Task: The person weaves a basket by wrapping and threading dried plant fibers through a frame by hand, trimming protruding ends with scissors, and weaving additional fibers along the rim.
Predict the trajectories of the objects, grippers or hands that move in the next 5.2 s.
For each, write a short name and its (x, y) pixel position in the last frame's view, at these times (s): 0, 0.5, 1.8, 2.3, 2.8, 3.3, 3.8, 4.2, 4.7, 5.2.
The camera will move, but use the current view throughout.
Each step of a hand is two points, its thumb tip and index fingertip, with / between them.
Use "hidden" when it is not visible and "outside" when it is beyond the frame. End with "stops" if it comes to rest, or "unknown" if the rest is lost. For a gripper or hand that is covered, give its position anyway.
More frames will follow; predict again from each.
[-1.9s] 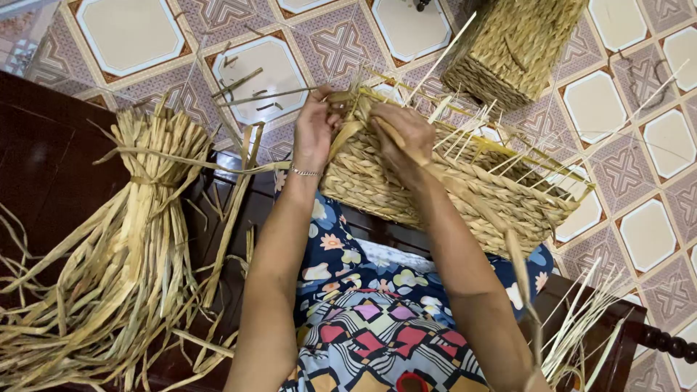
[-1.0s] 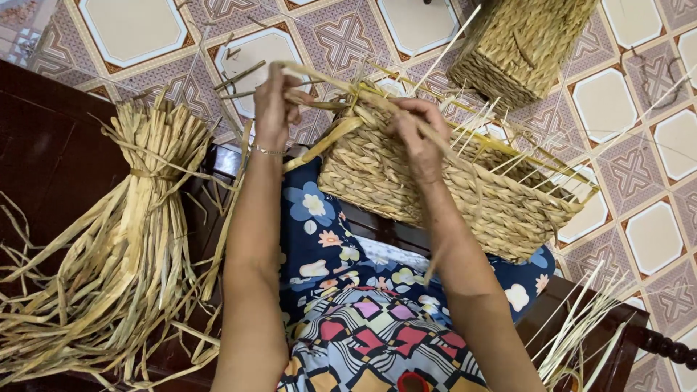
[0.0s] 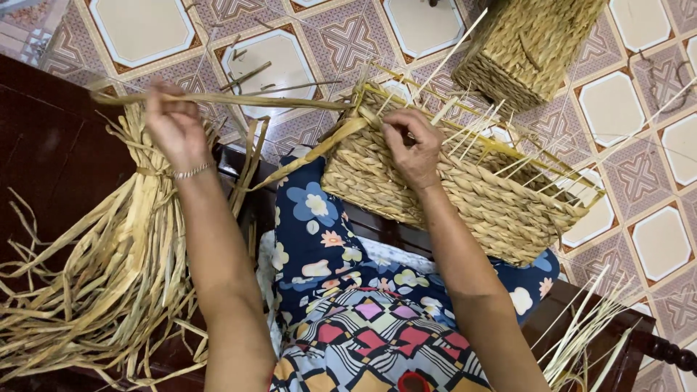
woven rectangular basket with yellow frame: (457, 183) (458, 184) (446, 176) (451, 177) (446, 172) (443, 170) (464, 166) (467, 170) (474, 173) (472, 178)
long dried fiber strand with brown tip: (229, 99) (364, 229) (426, 218) (421, 226) (402, 245) (416, 231) (430, 234) (413, 249) (414, 254) (439, 243)
long flat dried fiber strand: (305, 158) (305, 158) (279, 111) (306, 31) (320, 54) (311, 55) (356, 60) (374, 50) (383, 47) (299, 97)
left hand: (149, 88)/(160, 80) (390, 259)/(397, 267) (343, 85)/(345, 86) (347, 80)/(333, 70) (362, 101)/(357, 91) (360, 100)/(341, 64) (351, 96)/(351, 75) (338, 92)/(342, 86) (343, 77)/(352, 83) (303, 96)/(309, 101)
right hand: (386, 124)/(386, 121) (367, 148)/(365, 150) (400, 146)/(397, 151) (389, 159)/(387, 162) (362, 167)/(367, 166) (374, 105)/(368, 94) (367, 111)/(359, 93) (353, 102)/(357, 95) (366, 106)/(362, 88) (386, 110)/(377, 101)

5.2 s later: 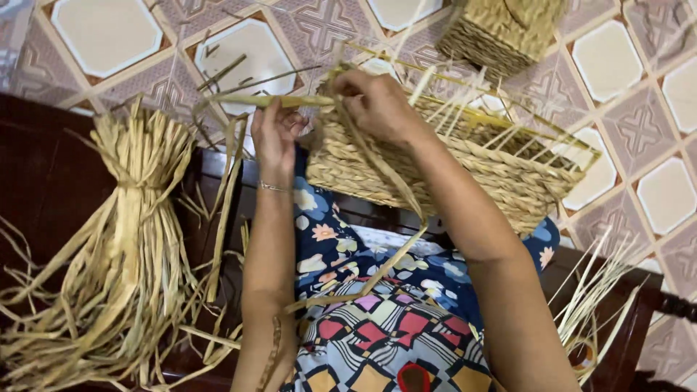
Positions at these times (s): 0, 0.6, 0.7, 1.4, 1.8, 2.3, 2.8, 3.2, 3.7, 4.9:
woven rectangular basket with yellow frame: (441, 152) (433, 156) (434, 154) (426, 161) (428, 160) (414, 153) (436, 155) (457, 185) (481, 197) (475, 193)
long dried fiber strand with brown tip: (423, 223) (427, 228) (419, 236) (279, 128) (225, 96) (293, 56) (385, 136) (454, 196) (413, 193) (540, 224)
long flat dried fiber strand: (256, 100) (252, 114) (250, 114) (223, 77) (291, 95) (306, 61) (463, 171) (584, 255) (533, 249) (515, 271)
left hand: (268, 99)/(276, 103) (359, 145)/(354, 124) (358, 138)/(352, 124) (300, 122)/(295, 119) (306, 83)/(298, 72) (292, 131)/(289, 128) (304, 184)/(281, 140) (349, 223)/(331, 187) (398, 213)/(397, 197) (516, 270)/(538, 257)
right hand: (347, 98)/(337, 91) (353, 103)/(346, 91) (353, 105)/(346, 92) (344, 103)/(340, 100) (327, 104)/(340, 102) (412, 74)/(437, 72) (620, 138)/(648, 137) (581, 207)/(587, 193) (561, 210)/(575, 206) (562, 210)/(561, 207)

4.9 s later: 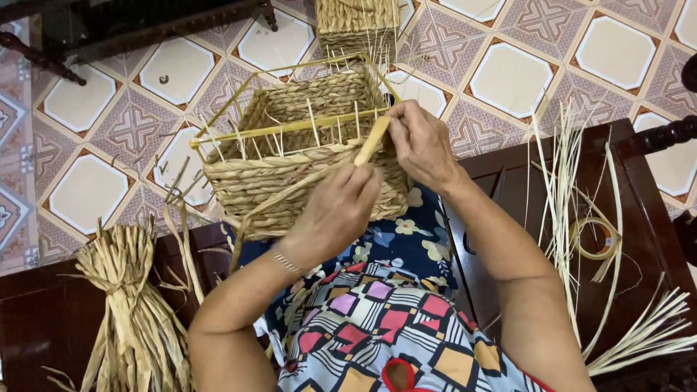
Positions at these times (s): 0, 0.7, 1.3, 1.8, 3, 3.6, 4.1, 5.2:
large black scissors: (469, 213) (469, 213) (469, 213) (469, 213) (469, 213) (469, 213) (469, 213) (486, 219)
long dried fiber strand with brown tip: (370, 144) (320, 148) (363, 166) (310, 186) (220, 146) (360, 165) (339, 205) (343, 208)
long flat dried fiber strand: (278, 196) (278, 196) (295, 163) (295, 162) (265, 187) (279, 165) (296, 168) (295, 163)
left hand: (368, 195)/(377, 173) (367, 137)/(367, 106) (338, 164)/(315, 133) (245, 196)/(222, 168) (351, 133)/(341, 101) (357, 173)/(356, 158) (315, 178)/(308, 176) (290, 166)/(279, 156)
right hand: (390, 120)/(391, 117) (397, 121)/(396, 123) (379, 137)/(376, 132) (380, 129)/(382, 132) (381, 143)/(374, 134) (369, 141)/(365, 136) (372, 135)/(373, 136) (489, 235)/(506, 224)

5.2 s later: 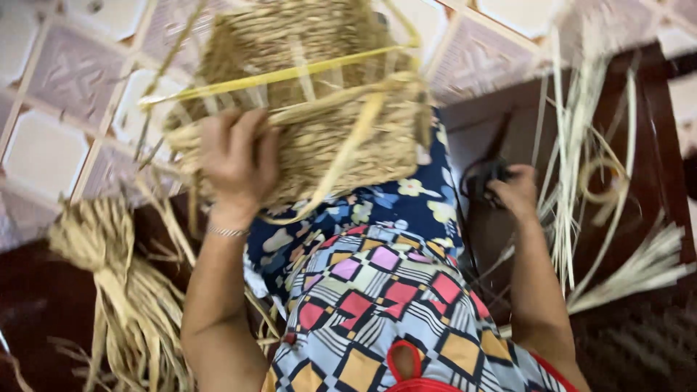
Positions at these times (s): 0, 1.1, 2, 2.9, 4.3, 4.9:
large black scissors: (490, 166) (392, 150) (368, 143) (307, 159) (265, 177) (258, 192)
long flat dried fiber strand: (278, 115) (243, 146) (224, 153) (221, 159) (213, 162) (207, 162)
left hand: (273, 124)/(258, 112) (283, 142)/(281, 127) (283, 144)/(278, 131) (292, 150)/(288, 136) stops
right hand: (491, 182)/(510, 170) (424, 188)/(431, 114) (425, 179)/(429, 109) (380, 176)/(390, 115) (364, 179)/(393, 140) (365, 180)/(382, 158)

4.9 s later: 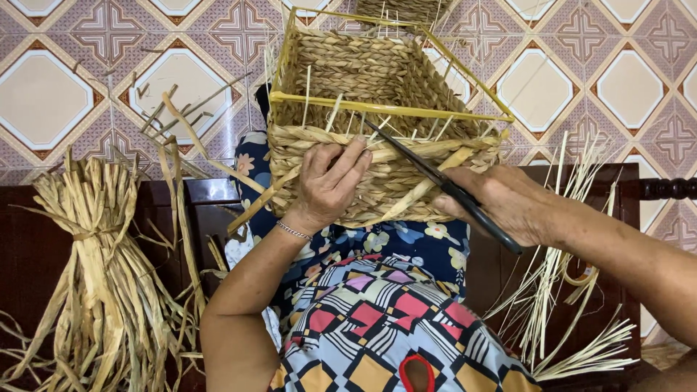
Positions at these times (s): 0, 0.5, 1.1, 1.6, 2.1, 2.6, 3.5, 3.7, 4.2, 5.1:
woven rectangular basket with yellow frame: (379, 122) (383, 121) (401, 125) (401, 127) (405, 125) (399, 127) (404, 143) (397, 143) (402, 141) (402, 140)
large black scissors: (446, 185) (517, 206) (507, 221) (556, 237) stops
long dried fiber strand with brown tip: (401, 205) (401, 205) (401, 205) (401, 205) (354, 200) (445, 210) (423, 205) (422, 197) (403, 129) (437, 123)
long flat dried fiber strand: (318, 152) (341, 151) (402, 144) (417, 147) (446, 166) stops
left hand: (362, 165)/(366, 152) (356, 160)/(363, 148) (327, 142)/(324, 135) (318, 155)/(319, 146) (326, 221)/(306, 221) (431, 166)/(449, 151) (426, 116)/(429, 113) (425, 154)/(435, 155) (361, 77)/(349, 48) (439, 109)/(436, 115)
right hand: (438, 205)/(444, 192) (488, 247)/(486, 202) (482, 228)/(503, 219) (499, 187)/(507, 179) (458, 169)/(462, 144) (445, 173)/(463, 166) (439, 181)/(451, 157) (435, 188)/(448, 160) (452, 186)/(460, 175) (448, 162)/(466, 159)

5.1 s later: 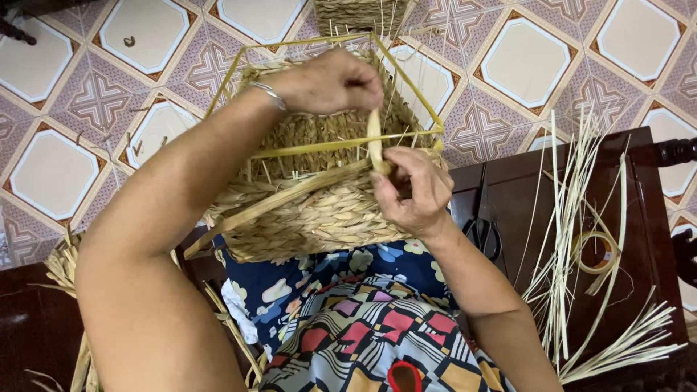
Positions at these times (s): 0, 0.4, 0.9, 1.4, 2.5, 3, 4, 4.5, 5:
woven rectangular basket with yellow frame: (330, 152) (331, 150) (328, 148) (324, 142) (316, 136) (311, 136) (316, 139) (318, 136) (311, 136)
long dried fiber strand with brown tip: (375, 125) (333, 119) (343, 148) (320, 153) (398, 238) (440, 209) (378, 216) (494, 223) (492, 218)
long flat dried fiber strand: (278, 199) (278, 199) (278, 199) (278, 199) (278, 199) (276, 189) (277, 193) (264, 178) (248, 155)
left hand: (372, 112)/(374, 117) (345, 113)/(315, 109) (334, 150)/(335, 153) (315, 161)/(302, 159) (399, 292)/(391, 268) (362, 161)/(369, 138) (366, 147)/(360, 142) (328, 164)/(331, 158) (330, 140)/(322, 133)
right hand: (381, 164)/(394, 158) (382, 162)/(377, 149) (385, 171)/(376, 159) (379, 174)/(367, 157) (376, 165)/(376, 161) (407, 152)/(399, 147) (372, 163)/(374, 137) (423, 146)/(432, 147) (420, 146)/(432, 153)

